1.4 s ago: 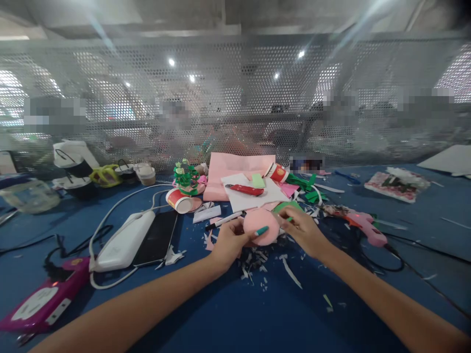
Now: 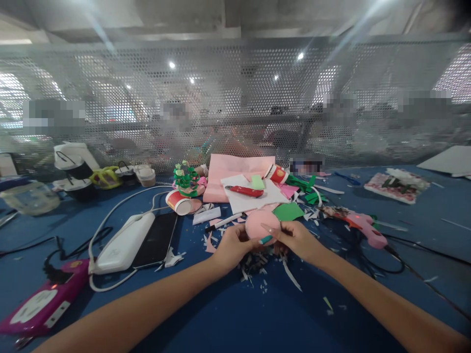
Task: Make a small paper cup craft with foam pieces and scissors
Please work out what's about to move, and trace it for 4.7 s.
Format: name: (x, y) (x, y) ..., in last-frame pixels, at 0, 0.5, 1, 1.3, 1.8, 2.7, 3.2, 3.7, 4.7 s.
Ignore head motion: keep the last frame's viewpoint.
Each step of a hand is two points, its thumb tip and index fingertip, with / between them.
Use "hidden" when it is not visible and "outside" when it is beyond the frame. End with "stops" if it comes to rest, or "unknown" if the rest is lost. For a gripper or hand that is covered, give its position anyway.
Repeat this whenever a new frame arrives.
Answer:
pink foam circle: (263, 227) (263, 227) (264, 228) (263, 226) (264, 226) (272, 242) (276, 250) (273, 245) (265, 235)
left hand: (269, 242)/(265, 235) (270, 246)/(265, 237) (271, 246)/(268, 238) (268, 241)/(264, 239) (263, 234)/(260, 240) (270, 242)/(264, 251) (271, 248)/(264, 256) (269, 242)/(265, 250) (261, 230)/(259, 240)
right hand: (265, 232)/(272, 243) (263, 245)/(271, 244) (262, 239)/(274, 254) (265, 232)/(274, 247) (269, 228)/(279, 245) (271, 223)/(279, 240) (271, 227)/(279, 241) (272, 223)/(275, 238) (267, 232)/(279, 251)

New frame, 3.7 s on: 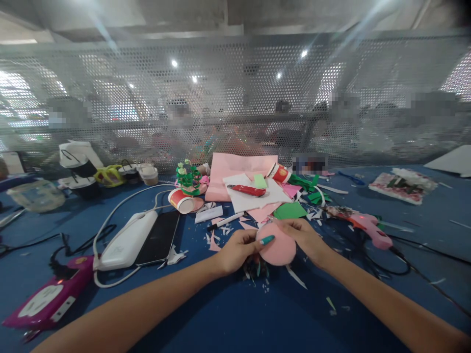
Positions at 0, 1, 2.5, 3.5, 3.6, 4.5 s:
pink foam circle: (276, 244) (267, 234) (265, 241) stops
left hand: (272, 241)/(267, 249) (264, 229)/(262, 239) (260, 228)/(257, 257) (261, 230)/(251, 251) (260, 229)/(251, 251) (259, 231)/(247, 250)
right hand: (275, 222)/(277, 237) (270, 231)/(281, 250) (267, 264)/(285, 272) (265, 258)/(277, 267) (265, 260)/(279, 267) (264, 265)/(275, 270)

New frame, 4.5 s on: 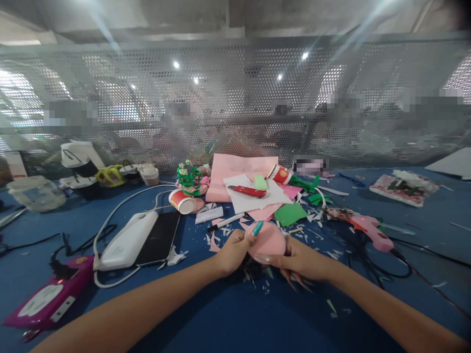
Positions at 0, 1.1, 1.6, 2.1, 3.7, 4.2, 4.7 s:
pink foam circle: (266, 242) hidden (213, 205) (219, 212) (230, 211) stops
right hand: (265, 266)/(275, 271) (291, 220)/(277, 250) (270, 244)/(272, 275) (288, 214)/(282, 214) (276, 224)/(272, 227) (277, 220)/(273, 223) (281, 222)/(280, 218)

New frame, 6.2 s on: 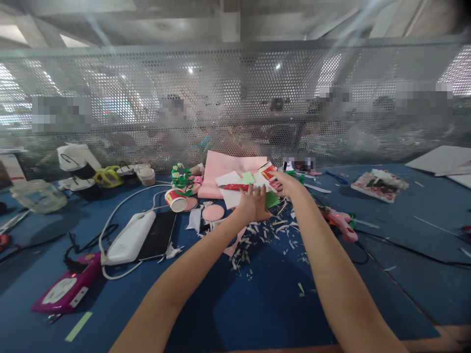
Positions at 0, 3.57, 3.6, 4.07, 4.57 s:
wooden chopstick: hidden (230, 177) (229, 179) (233, 180) (244, 184)
wooden chopstick: hidden (230, 178) (229, 180) (233, 181) (244, 185)
green foam piece: (271, 200) (246, 208) stops
left hand: (271, 213)/(265, 186) (220, 160)/(225, 165) (218, 163)/(222, 165) (223, 167)/(229, 173) (247, 182)/(249, 186)
right hand: (267, 173)/(265, 178) (224, 192)/(231, 203) (224, 192)/(231, 203) (226, 203)/(237, 203) (232, 197)/(244, 197)

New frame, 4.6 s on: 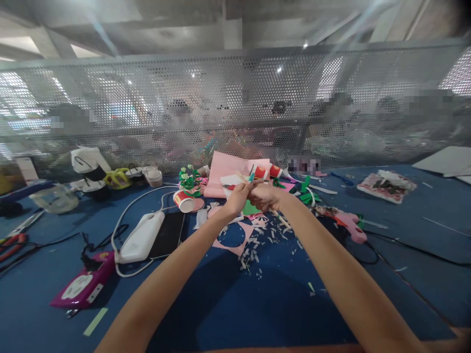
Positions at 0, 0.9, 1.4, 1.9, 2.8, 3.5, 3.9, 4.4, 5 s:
wooden chopstick: (252, 183) (239, 174) (224, 168) (239, 194) (247, 186) (247, 187) (245, 185) (250, 180) (247, 178)
wooden chopstick: (252, 184) (241, 177) (225, 170) (240, 197) (251, 198) (252, 200) (253, 202) (283, 200) (291, 196)
left hand: (255, 181)/(257, 185) (220, 161)/(226, 158) (195, 154)/(201, 151) (220, 166)/(225, 164) (237, 176)/(239, 166) (239, 177)/(242, 165) (235, 176)/(239, 164) (230, 174)/(235, 167) (220, 173)/(223, 168)
right hand: (240, 197)/(252, 196) (262, 201)/(276, 199) unknown

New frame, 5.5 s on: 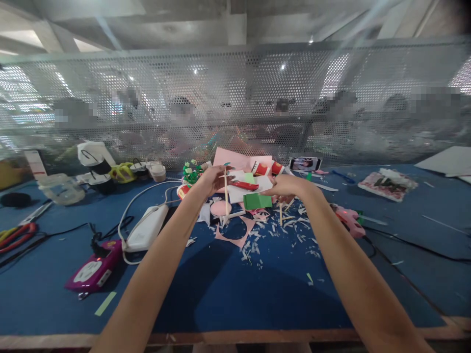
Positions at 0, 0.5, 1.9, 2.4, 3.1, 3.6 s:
wooden chopstick: (226, 192) (244, 195) (212, 186) (205, 184) (207, 189) (202, 199)
left hand: (226, 168)/(231, 168) (249, 181)/(246, 181) (219, 165)/(219, 165) (218, 163)/(219, 163) (213, 174)/(218, 178) (212, 179)/(211, 187)
right hand: (255, 198)/(268, 195) (312, 203)/(330, 196) (268, 220)/(275, 227) (266, 224)/(278, 236) (325, 219)/(324, 222) (289, 213)/(293, 231)

